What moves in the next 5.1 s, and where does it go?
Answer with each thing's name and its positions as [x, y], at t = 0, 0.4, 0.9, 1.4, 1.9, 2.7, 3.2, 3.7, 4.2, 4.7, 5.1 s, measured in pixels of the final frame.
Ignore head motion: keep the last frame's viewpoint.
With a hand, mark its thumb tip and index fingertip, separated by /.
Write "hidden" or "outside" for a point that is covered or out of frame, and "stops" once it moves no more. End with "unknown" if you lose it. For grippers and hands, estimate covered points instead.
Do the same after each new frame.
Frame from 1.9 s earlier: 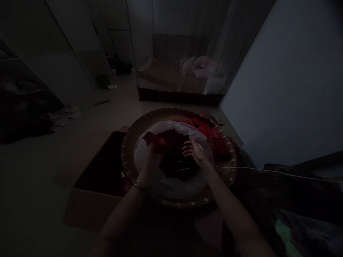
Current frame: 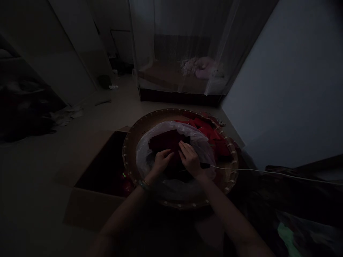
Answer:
left hand: [174, 153]/[174, 152] [176, 154]/[176, 154] [175, 156]/[178, 152] [169, 153]/[171, 152] [173, 159]/[176, 155] [175, 164]/[176, 156] [173, 163]/[174, 153] stops
right hand: [180, 152]/[177, 143] [182, 150]/[177, 146] [180, 152]/[180, 153] [182, 155]/[181, 152] [182, 159]/[179, 156] [183, 153]/[179, 157] [188, 158]/[182, 151] [186, 152]/[184, 146] [182, 156]/[180, 149] [187, 149]/[185, 144] [191, 145]/[187, 144]

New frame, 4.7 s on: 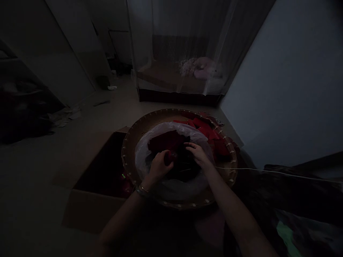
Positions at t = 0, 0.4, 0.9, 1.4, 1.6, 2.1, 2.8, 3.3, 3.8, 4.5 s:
right hand: [186, 149]/[184, 144] [190, 145]/[186, 144] [186, 147]/[181, 144] [181, 153]/[174, 144] [181, 155]/[173, 143] [176, 154]/[171, 152] [182, 153]/[180, 151] [177, 151]/[174, 147] [177, 155]/[172, 153] [177, 153]/[172, 150]

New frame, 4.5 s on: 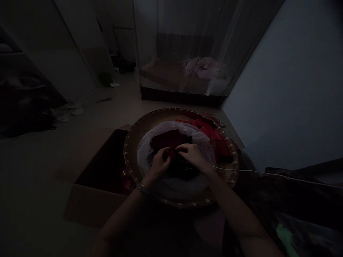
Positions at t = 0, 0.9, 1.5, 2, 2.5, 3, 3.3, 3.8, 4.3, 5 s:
red foil packet: [171, 154] [173, 154] [173, 154] [174, 154] [176, 154] [176, 153] [177, 151] [177, 154] [177, 155] [174, 157]
left hand: [169, 157]/[171, 149] [170, 155]/[171, 151] [171, 156]/[171, 152] [173, 159]/[172, 151] [175, 164]/[175, 157] [174, 163]/[174, 156] [174, 163]/[174, 156] [175, 163]/[175, 155] [177, 159]/[176, 155] [175, 153]/[173, 152]
right hand: [179, 151]/[174, 149] [176, 148]/[176, 148] [180, 149]/[177, 150] [179, 152]/[178, 152] [182, 149]/[181, 152] [181, 147]/[181, 146] [187, 143]/[185, 143] [177, 150]/[180, 152] stops

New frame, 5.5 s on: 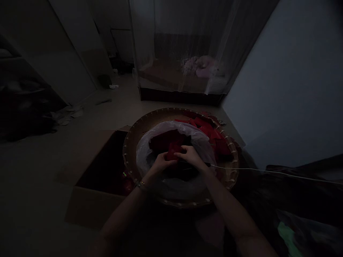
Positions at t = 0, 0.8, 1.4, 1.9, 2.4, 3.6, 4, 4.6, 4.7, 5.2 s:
red foil packet: [174, 153] [174, 157] [176, 161] [176, 157] [178, 161] [177, 160] [178, 158] [179, 160] [179, 159] [173, 160]
left hand: [178, 162]/[176, 155] [179, 165]/[179, 158] [181, 173]/[180, 161] [180, 166]/[179, 160] [180, 170]/[177, 149] [179, 167]/[171, 144] [179, 167]/[171, 145] [180, 169]/[173, 147] [179, 168]/[173, 147] [173, 154]/[174, 156]
right hand: [174, 153]/[177, 152] [179, 155]/[178, 154] [172, 151]/[178, 152] [178, 146]/[177, 148] [186, 158]/[179, 161] [185, 157]/[180, 157] [184, 158]/[181, 159] [181, 163]/[183, 164] [179, 161]/[183, 164] [175, 151]/[175, 146]

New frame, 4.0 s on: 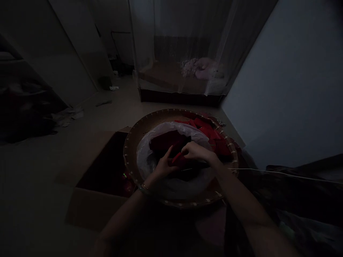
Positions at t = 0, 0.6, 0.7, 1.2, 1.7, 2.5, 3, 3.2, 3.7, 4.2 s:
red foil packet: [178, 159] [179, 160] [179, 160] [173, 161] [170, 152] [172, 153] [176, 160] [176, 160] [175, 159] [175, 165]
black corded heat sealer: [195, 168] [195, 168] [195, 168] [195, 168] [195, 168] [191, 151] [191, 153] stops
left hand: [179, 168]/[171, 146] [180, 169]/[173, 147] [179, 169]/[172, 147] [173, 154]/[174, 157] [176, 159]/[173, 156] [176, 160]/[176, 156] [182, 166]/[179, 160] [181, 166]/[180, 161] [180, 165]/[179, 161] [177, 155]/[179, 161]
right hand: [183, 158]/[180, 159] [181, 163]/[183, 165] [179, 161]/[183, 165] [175, 152]/[174, 147] [179, 155]/[177, 150] [190, 157]/[187, 147] [183, 154]/[180, 150] stops

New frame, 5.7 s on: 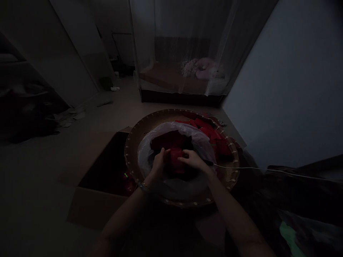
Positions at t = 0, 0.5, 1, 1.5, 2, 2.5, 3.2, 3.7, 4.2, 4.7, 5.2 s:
red foil packet: [175, 158] [173, 148] hidden hidden hidden hidden hidden hidden hidden hidden hidden
red foil packet: hidden hidden hidden [177, 145] [177, 153] [176, 161] [176, 157] [177, 151] [179, 156] [180, 156] [175, 157]
left hand: [165, 147]/[172, 152] [168, 151]/[170, 150] [169, 155]/[167, 145] [169, 153]/[173, 145] [170, 150]/[172, 147] [173, 155]/[174, 155] [173, 156]/[174, 154] [172, 157]/[174, 151] [172, 159]/[171, 148] [169, 156]/[165, 145] [172, 161]/[175, 152]
right hand: [178, 158]/[178, 156] [174, 143]/[175, 145] [175, 149]/[178, 145] [185, 141]/[184, 139] [182, 147]/[179, 144] [179, 151]/[176, 144] [181, 149]/[180, 151] [182, 153]/[181, 150] [183, 156]/[179, 154] [185, 153]/[178, 152] [175, 154]/[172, 157]

